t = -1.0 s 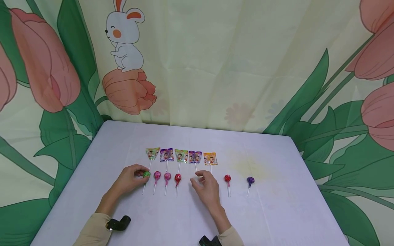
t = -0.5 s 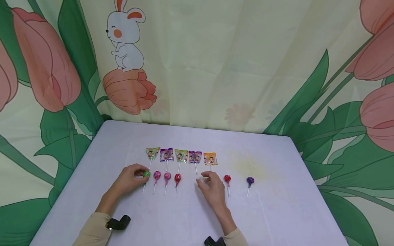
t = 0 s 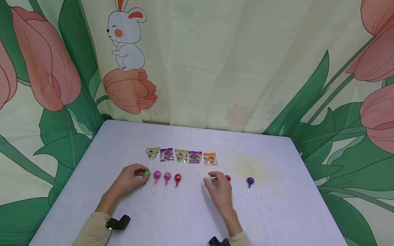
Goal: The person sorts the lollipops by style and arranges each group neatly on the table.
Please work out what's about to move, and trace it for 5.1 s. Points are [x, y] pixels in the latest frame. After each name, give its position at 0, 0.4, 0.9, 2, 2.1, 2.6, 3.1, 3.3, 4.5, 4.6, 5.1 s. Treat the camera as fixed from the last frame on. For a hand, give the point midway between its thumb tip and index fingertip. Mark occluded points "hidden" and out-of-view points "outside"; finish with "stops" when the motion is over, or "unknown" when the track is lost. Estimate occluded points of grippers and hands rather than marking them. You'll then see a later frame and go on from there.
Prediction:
red round lollipop: [228, 178] [228, 178] [228, 178] [227, 179] [227, 179] [227, 179] [225, 178] [222, 177] [202, 176] [200, 176] [192, 177]
right hand: [208, 178] [216, 177] [225, 176] [229, 179] [229, 179] [229, 179] [226, 178] [224, 177] [203, 177] [201, 177] [192, 177]

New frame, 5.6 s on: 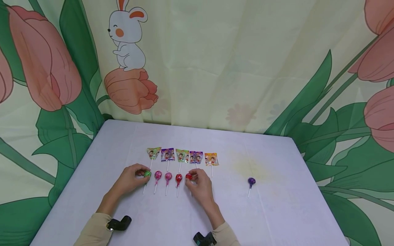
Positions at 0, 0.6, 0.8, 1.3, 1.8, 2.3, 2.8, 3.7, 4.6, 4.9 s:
right hand: [189, 178] [189, 179] [190, 178] [196, 180] [204, 180] [214, 176] [226, 173] [244, 173] [256, 178] [255, 181]

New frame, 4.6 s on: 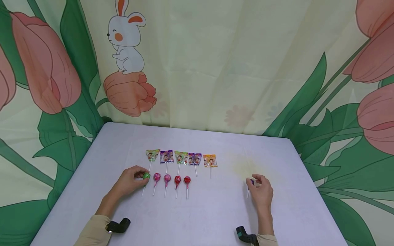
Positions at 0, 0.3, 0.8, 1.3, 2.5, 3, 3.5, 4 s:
purple round lollipop: [252, 182] [251, 182] [250, 181] [242, 181] [219, 180] [209, 179] [201, 180] hidden
right hand: [253, 179] [253, 181] [252, 181] [243, 180] [220, 179] [208, 178] [201, 179] unknown

